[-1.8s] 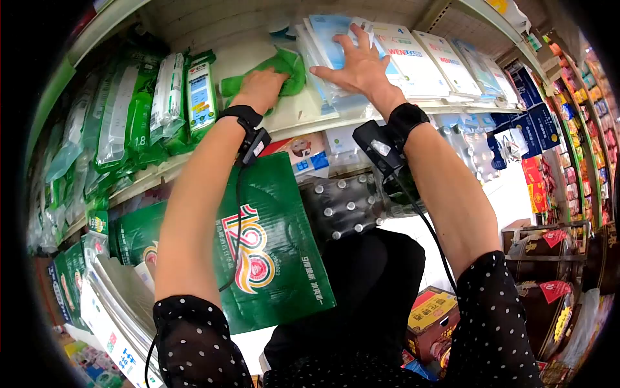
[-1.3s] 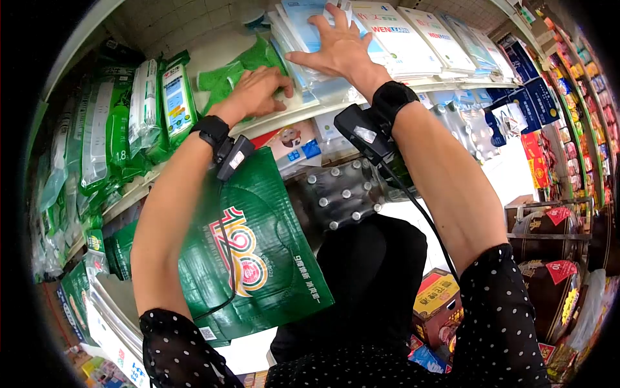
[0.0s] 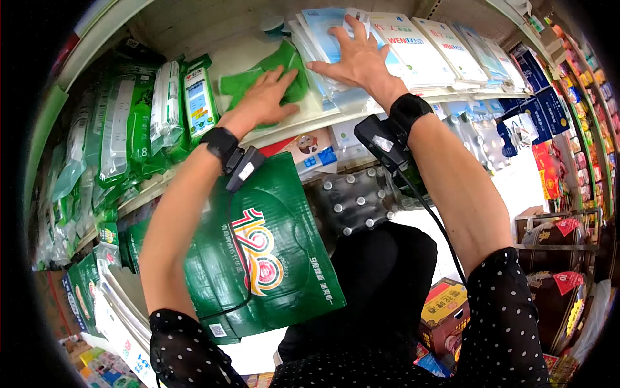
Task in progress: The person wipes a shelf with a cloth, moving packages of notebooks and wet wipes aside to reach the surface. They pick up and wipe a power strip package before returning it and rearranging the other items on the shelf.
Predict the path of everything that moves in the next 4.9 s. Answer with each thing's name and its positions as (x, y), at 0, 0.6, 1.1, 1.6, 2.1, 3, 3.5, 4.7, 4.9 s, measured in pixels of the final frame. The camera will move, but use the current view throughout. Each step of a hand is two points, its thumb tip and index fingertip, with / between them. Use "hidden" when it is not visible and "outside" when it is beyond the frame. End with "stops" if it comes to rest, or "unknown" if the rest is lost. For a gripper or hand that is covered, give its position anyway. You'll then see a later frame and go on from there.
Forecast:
green cleaning cloth: (265, 81) (272, 76) (263, 74) (224, 46) (221, 53) (276, 97) (271, 85) (283, 185) (289, 180)
left hand: (291, 107)/(293, 78) (276, 99)/(295, 86) (272, 98)/(280, 78) (242, 56)/(233, 52) (246, 64)/(237, 61) (270, 121)/(287, 107) (245, 68)/(263, 57) (288, 182)/(283, 178) (285, 172)/(289, 162)
right hand: (314, 67)/(333, 30) (314, 66)/(335, 30) (315, 66)/(333, 32) (315, 66)/(333, 33) (314, 66)/(333, 32) (317, 65)/(335, 32) (318, 63)/(332, 30) (311, 66)/(329, 31) (304, 46)/(313, 12)

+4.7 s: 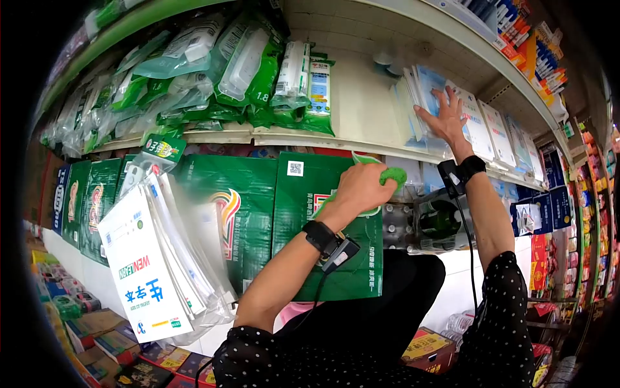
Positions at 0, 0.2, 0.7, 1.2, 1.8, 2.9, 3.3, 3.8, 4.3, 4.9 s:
green cleaning cloth: (382, 182) (380, 182) (362, 193) (360, 193) (370, 188) (369, 187) (364, 192) (359, 193) (370, 186) (369, 186)
small green pack with blue label: (319, 95) (319, 95) (319, 95) (318, 99) (374, 108) (386, 104) (372, 86) (372, 86) (372, 86) hidden
small white and green pack: (292, 74) (292, 74) (292, 74) (292, 74) (292, 74) (292, 74) (291, 75) (308, 75) (389, 84) (387, 91)
left hand: (390, 181)/(381, 178) (382, 175)/(382, 169) (385, 181)/(381, 178) (384, 177)/(384, 169) (386, 176)/(388, 176) (383, 175)/(386, 174) (386, 174)/(390, 158) (387, 170)/(387, 156) (385, 175)/(386, 165) (386, 173)/(389, 159)
right hand: (417, 112)/(435, 93) (424, 97)/(440, 79) (319, 91)/(323, 97) (314, 97)/(313, 95) (372, 103)/(371, 104) (362, 108)/(363, 94) (289, 70)/(300, 79) (301, 76)/(310, 81) (383, 85)/(395, 88) (387, 99)/(394, 90)

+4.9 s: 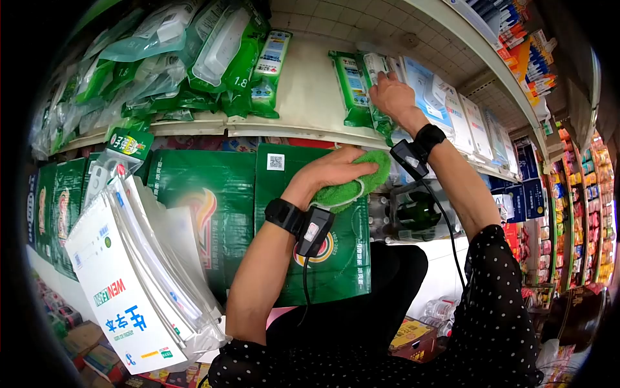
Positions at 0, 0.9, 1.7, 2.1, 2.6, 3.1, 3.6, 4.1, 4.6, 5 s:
green cleaning cloth: (356, 181) (353, 186) (346, 191) (357, 181) (360, 181) (357, 182) (355, 182) (356, 182) (338, 193) (342, 192)
small green pack with blue and white label: (272, 55) (272, 55) (313, 59) (377, 57) (418, 78) (395, 78) (390, 76) (397, 83) stops
small green pack with blue label: (263, 94) (263, 94) (263, 94) (263, 94) (263, 94) (263, 94) (263, 94) (263, 94) (265, 79) (280, 72)
right hand: (374, 89)/(381, 80) (275, 63)/(285, 68) (303, 62)/(320, 64) (384, 65)/(394, 58) (420, 88)/(428, 82) (398, 95)/(413, 73) (384, 90)/(392, 69) (342, 66)/(349, 52) (259, 78)/(267, 81) (284, 68)/(289, 73)

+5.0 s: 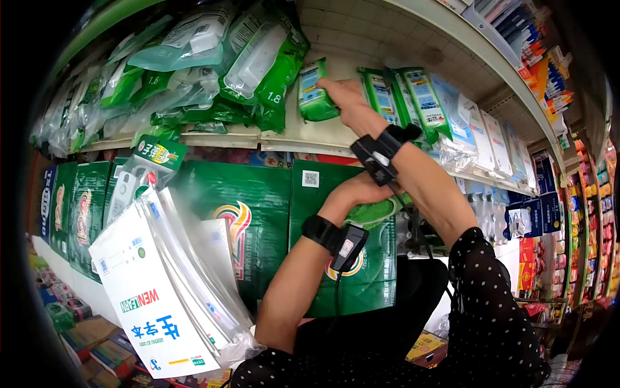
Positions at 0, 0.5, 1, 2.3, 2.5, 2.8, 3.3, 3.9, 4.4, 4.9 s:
green cleaning cloth: (373, 210) (387, 201) (389, 199) (341, 123) (332, 103) (327, 75) (324, 56) (326, 103) (335, 63) (321, 67)
small green pack with blue label: (315, 90) (454, 90) (465, 111) (450, 119) stops
left hand: (403, 190)/(404, 178) (408, 189)/(405, 176) (406, 189)/(409, 177) (361, 144)/(352, 124) (346, 119)/(344, 101) (341, 85)/(337, 71) (336, 65)/(332, 56) (334, 113)/(339, 92) (342, 69)/(353, 55) (330, 60)/(321, 52)
right hand: (317, 85)/(321, 90) (465, 91)/(463, 87) (477, 115)/(475, 113) (375, 165)/(372, 150) (378, 159)/(374, 154) (369, 156)/(373, 154) (345, 147)/(354, 122) stops

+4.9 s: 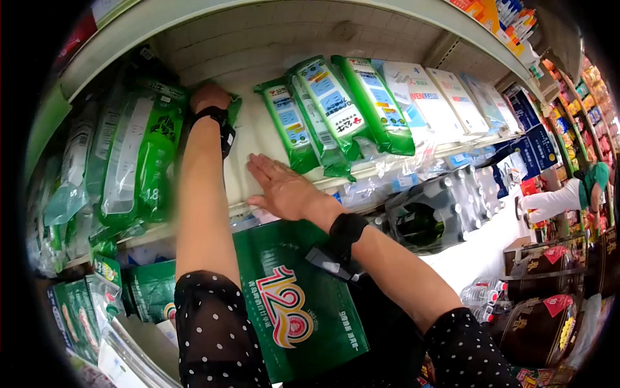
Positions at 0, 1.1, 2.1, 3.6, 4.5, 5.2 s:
green cleaning cloth: (219, 104) (209, 153) (216, 140) (211, 94) (211, 100) (235, 152)
left hand: (224, 92)/(214, 86) (220, 144)/(215, 144) (220, 138)/(214, 130) (216, 102)/(225, 85) (226, 99)/(217, 87) (241, 175)/(252, 150)
right hand: (252, 199)/(253, 164) (250, 203)/(255, 167) (251, 205)/(256, 167) (251, 200)/(253, 165) (252, 200)/(254, 164) (252, 203)/(264, 142)

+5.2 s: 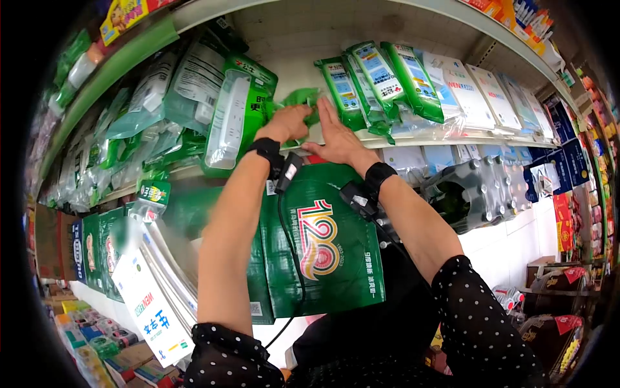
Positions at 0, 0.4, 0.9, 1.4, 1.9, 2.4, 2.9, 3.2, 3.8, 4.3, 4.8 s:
green cleaning cloth: (295, 109) (299, 113) (301, 111) (304, 109) (288, 118) (285, 118) (283, 118) (280, 119) (280, 119) (277, 123) (288, 116)
large green power strip package: (238, 114) (238, 114) (238, 114) (239, 102) (312, 63) (330, 82) (332, 85) (325, 81) (323, 86) (365, 131) (345, 262)
left hand: (299, 127)/(310, 109) (313, 142)/(312, 113) (313, 141)/(315, 111) (317, 139)/(314, 111) (312, 136)/(314, 110) unknown
right hand: (306, 146)/(323, 100) (313, 146)/(314, 102) (217, 178)/(209, 125) (237, 145)/(226, 130) (326, 44)/(325, 36) (362, 89)/(366, 85) (342, 95)/(358, 85) (328, 99)/(334, 94) (331, 92)/(340, 69) (409, 136)/(412, 110) (386, 301)/(386, 300)

